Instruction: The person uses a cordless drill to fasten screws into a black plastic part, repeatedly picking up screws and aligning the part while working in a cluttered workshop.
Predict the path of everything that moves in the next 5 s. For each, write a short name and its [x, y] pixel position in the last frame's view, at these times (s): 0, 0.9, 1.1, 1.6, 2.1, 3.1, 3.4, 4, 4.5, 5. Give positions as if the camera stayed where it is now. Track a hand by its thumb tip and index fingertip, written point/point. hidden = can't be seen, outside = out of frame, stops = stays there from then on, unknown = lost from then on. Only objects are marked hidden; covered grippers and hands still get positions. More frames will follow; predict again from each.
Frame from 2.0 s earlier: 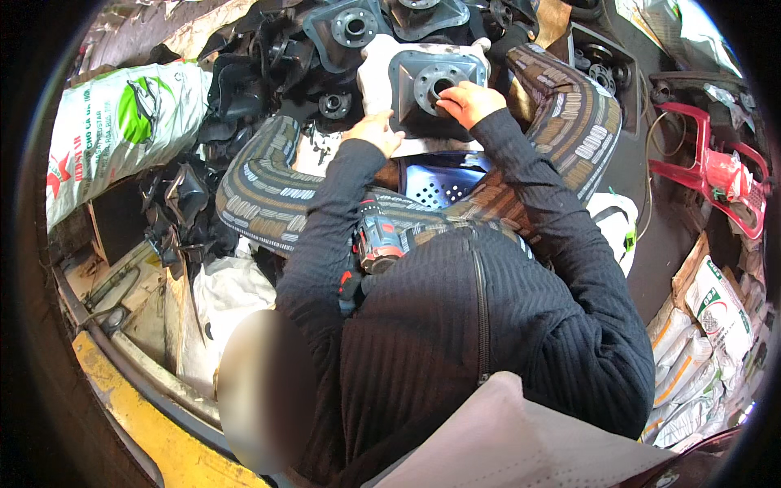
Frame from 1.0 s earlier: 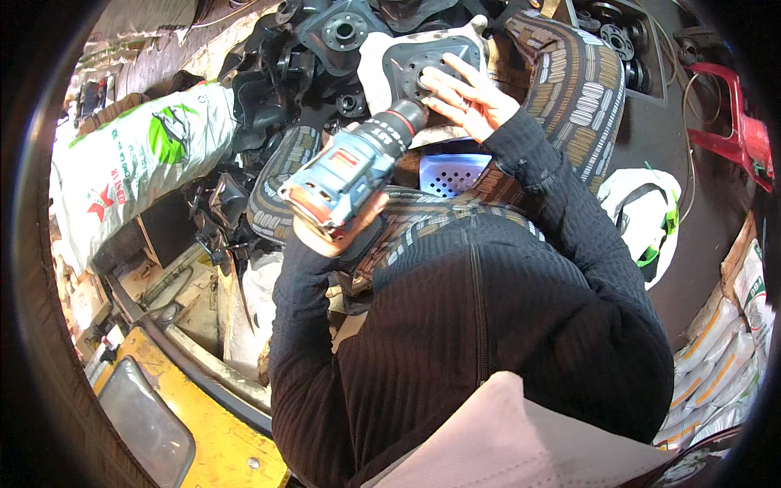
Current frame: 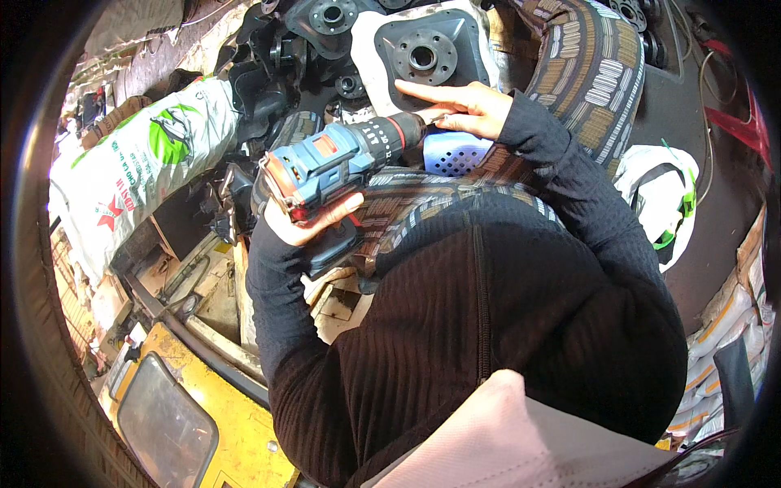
blue and red cordless drill: [332, 165] [330, 169] [317, 154] [325, 88] [319, 61] [331, 66] [330, 65] [353, 133] [376, 143] [371, 150]
left hand: [346, 199]/[338, 174] [351, 203]/[341, 176] [338, 181]/[334, 164] [350, 114]/[337, 83] [348, 91]/[337, 75] [339, 101]/[343, 65] [341, 97]/[346, 70] [387, 168]/[380, 140] [410, 173]/[405, 143] [400, 167]/[403, 131]
right hand: [441, 122]/[403, 87] [442, 119]/[414, 82] [459, 65]/[447, 65] [436, 54]/[440, 55] [428, 46]/[430, 51] [430, 58]/[436, 60] [430, 62]/[436, 63] [474, 68]/[469, 44] [463, 65]/[460, 40] [474, 60]/[469, 55]

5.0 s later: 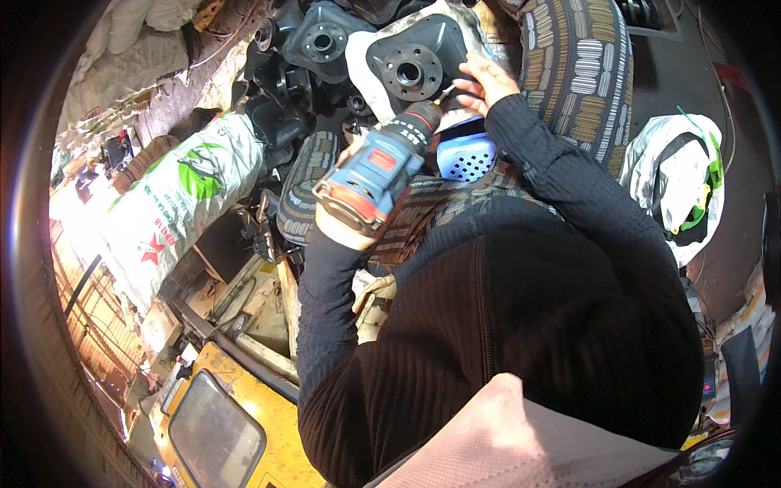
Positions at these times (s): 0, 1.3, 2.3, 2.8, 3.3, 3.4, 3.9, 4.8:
blue and red cordless drill: [376, 173] [380, 116] [347, 172] [346, 185] [349, 181] [351, 189] [378, 192] [361, 209]
small silver screw: hidden hidden hidden hidden hidden hidden [528, 115] [489, 115]
left hand: [403, 186]/[398, 153] [380, 138]/[377, 102] [373, 198]/[367, 199] [378, 204]/[359, 187] [383, 205]/[377, 196] [383, 215]/[378, 197] [388, 216]/[387, 194] [386, 228]/[368, 187]
right hand: [463, 63]/[460, 57] [428, 68]/[431, 70] [616, 74]/[613, 69] [583, 92]/[581, 92] [615, 80]/[614, 72] [626, 88]/[621, 76] [543, 122]/[528, 108] [500, 109]/[488, 109]

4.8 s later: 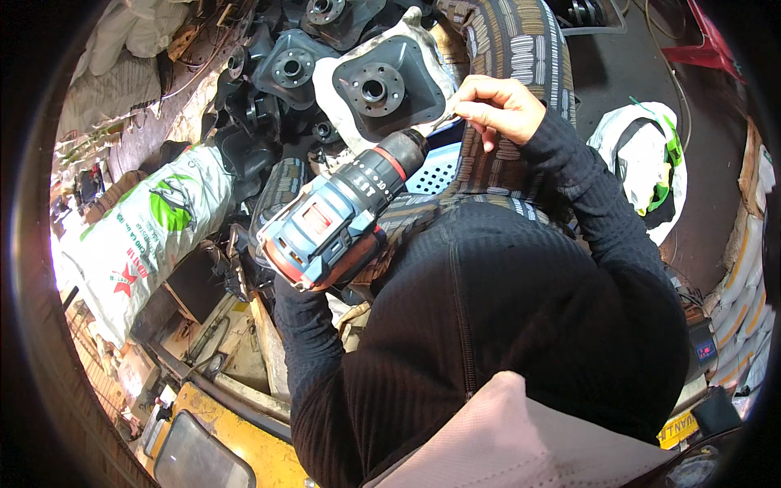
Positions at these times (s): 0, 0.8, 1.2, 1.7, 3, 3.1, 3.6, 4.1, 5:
blue and red cordless drill: [334, 215] [296, 181] [310, 158] [319, 154] [328, 200] [327, 199] [320, 188] [311, 117] [335, 111]
small silver screw: [450, 116] [363, 109] hidden hidden hidden hidden hidden hidden hidden
small silver screw: hidden hidden hidden hidden [431, 93] [433, 103] [422, 112] hidden hidden
left hand: [359, 233]/[341, 191] [330, 202]/[317, 181] [329, 178]/[329, 148] [311, 150]/[326, 137] [359, 225]/[355, 199] [358, 219]/[351, 194] [346, 208]/[343, 185] [335, 133]/[334, 104] [348, 126]/[349, 104]
right hand: [460, 109]/[449, 111] [415, 123]/[401, 90] [420, 145]/[402, 111] [550, 104]/[556, 101] [444, 83]/[425, 69] [439, 93]/[418, 75] [426, 98]/[406, 83] [398, 90]/[399, 80] [398, 104]/[398, 91]

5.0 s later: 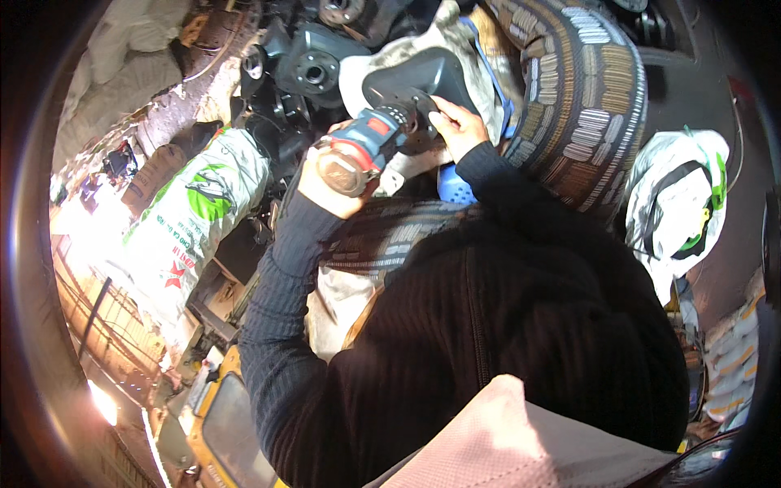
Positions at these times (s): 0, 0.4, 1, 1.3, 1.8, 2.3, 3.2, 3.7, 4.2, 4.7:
blue and red cordless drill: [364, 146] [391, 236] [410, 254] stops
black square plastic part with flange: [417, 95] [421, 91] [276, 105] [262, 110] hidden hidden hidden hidden hidden hidden
black square plastic part: hidden hidden hidden [358, 230] hidden hidden [297, 182] [416, 122] [407, 113] [412, 108]
round flange hub with holes: hidden hidden hidden hidden hidden hidden hidden hidden [400, 118] [409, 101]
left hand: [379, 165]/[378, 140] [399, 262]/[372, 224] [324, 259]/[316, 251] [386, 235]/[385, 230] [354, 187]/[351, 185] [333, 192]/[328, 193] [344, 182]/[314, 158] [447, 147]/[428, 114] [378, 114]/[365, 96] [395, 100]/[390, 85]
right hand: [433, 119]/[434, 101] [439, 98]/[440, 81] [252, 104]/[255, 94] [232, 111]/[239, 96] [316, 14]/[325, 11] [726, 106]/[724, 101] unknown

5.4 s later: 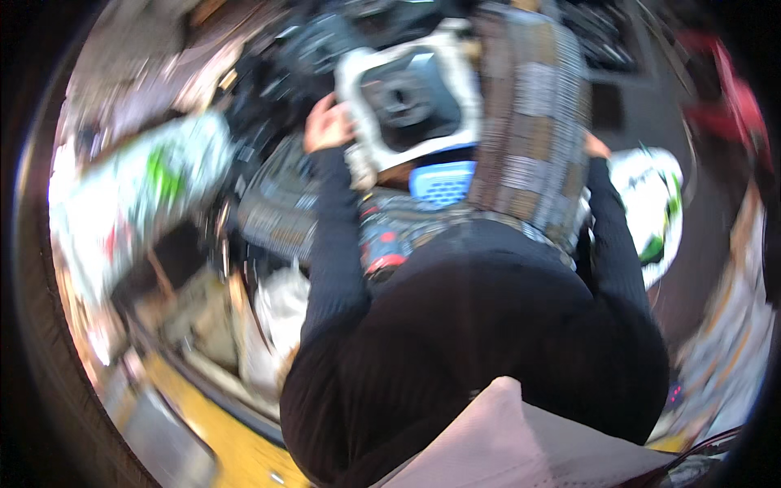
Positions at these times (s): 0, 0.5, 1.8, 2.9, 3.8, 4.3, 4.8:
handful of small silver screws: hidden [547, 138] [549, 135] [570, 143] [526, 125] [474, 108] [470, 105]
left hand: [340, 105]/[336, 95] [333, 114]/[321, 106] [331, 116]/[317, 107] [331, 105]/[324, 95] [482, 118]/[473, 95] [462, 127]/[461, 111] [278, 224]/[272, 227]
right hand: [576, 141]/[580, 130] [551, 142]/[565, 135] [554, 135]/[557, 129] [579, 133]/[574, 131] [511, 70]/[522, 116] [472, 77]/[459, 86] [461, 74]/[444, 72]

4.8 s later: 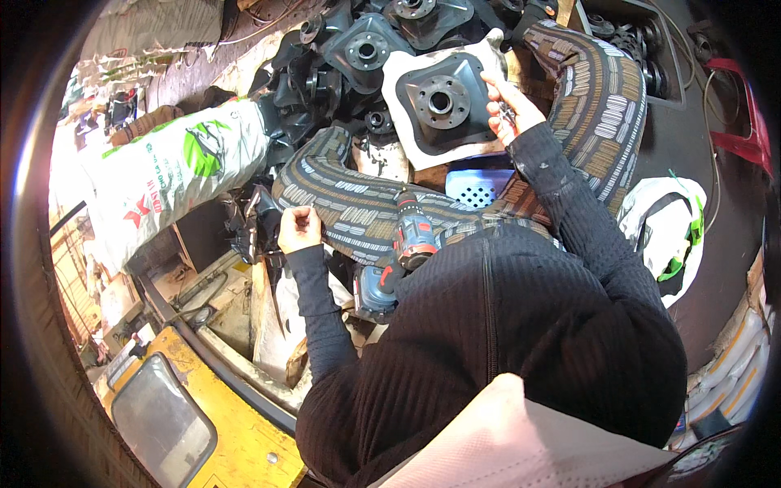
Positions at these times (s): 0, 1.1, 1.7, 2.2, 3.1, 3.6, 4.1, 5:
blue and red cordless drill: [412, 238] [412, 238] [412, 238] [412, 238] [408, 234] [353, 126] [359, 119] [365, 107]
left hand: [312, 210]/[306, 212] [405, 97]/[400, 88] [402, 96]/[405, 96] [408, 90]/[411, 90] [412, 254]/[385, 220] [370, 156]/[364, 149] [378, 150]/[371, 142] [372, 153]/[367, 123]
right hand: [501, 84]/[485, 80] [453, 89]/[453, 99] [448, 96]/[449, 104] [452, 99]/[461, 106] [454, 98]/[466, 107] [452, 100]/[465, 108] [452, 102]/[465, 109] [452, 108]/[463, 117]

